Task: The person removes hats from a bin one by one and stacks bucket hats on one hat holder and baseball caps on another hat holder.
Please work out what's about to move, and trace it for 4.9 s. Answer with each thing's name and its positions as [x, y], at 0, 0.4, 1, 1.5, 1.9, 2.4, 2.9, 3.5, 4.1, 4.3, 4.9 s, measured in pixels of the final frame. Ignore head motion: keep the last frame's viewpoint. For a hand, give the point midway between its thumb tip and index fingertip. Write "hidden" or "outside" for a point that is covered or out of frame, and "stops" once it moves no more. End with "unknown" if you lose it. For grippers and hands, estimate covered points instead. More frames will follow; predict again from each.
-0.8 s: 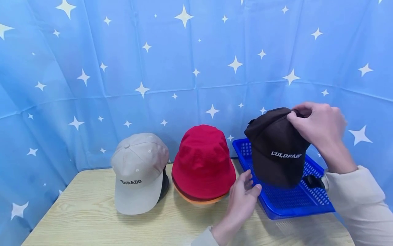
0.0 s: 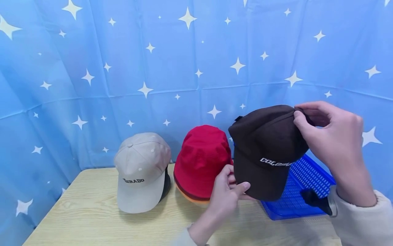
dark brown Colorado baseball cap: [266, 151] [240, 147] [182, 134] [143, 122] [142, 130] [135, 125] [143, 137] [141, 145] [140, 152] [139, 153] [139, 157]
left hand: [252, 180] [224, 176] [171, 165] [129, 154] [121, 155] [120, 154] [121, 155] [115, 162] [119, 161] [121, 160] [121, 164]
right hand: [302, 110] [298, 124] [217, 154] [175, 143] [168, 147] [164, 150] [164, 161] [153, 164] [155, 164] [154, 166] [154, 169]

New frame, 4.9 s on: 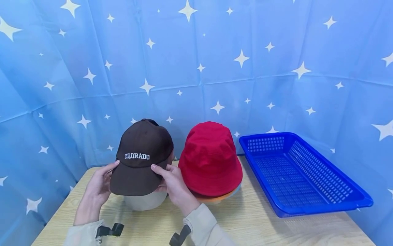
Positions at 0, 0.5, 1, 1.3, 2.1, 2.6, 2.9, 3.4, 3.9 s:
dark brown Colorado baseball cap: [142, 156] [142, 159] [143, 162] [143, 164] [143, 166] stops
left hand: [124, 163] [124, 167] [126, 172] [126, 173] [127, 174] [129, 175] stops
right hand: [157, 167] [157, 172] [158, 176] [158, 176] [160, 183] [160, 185] stops

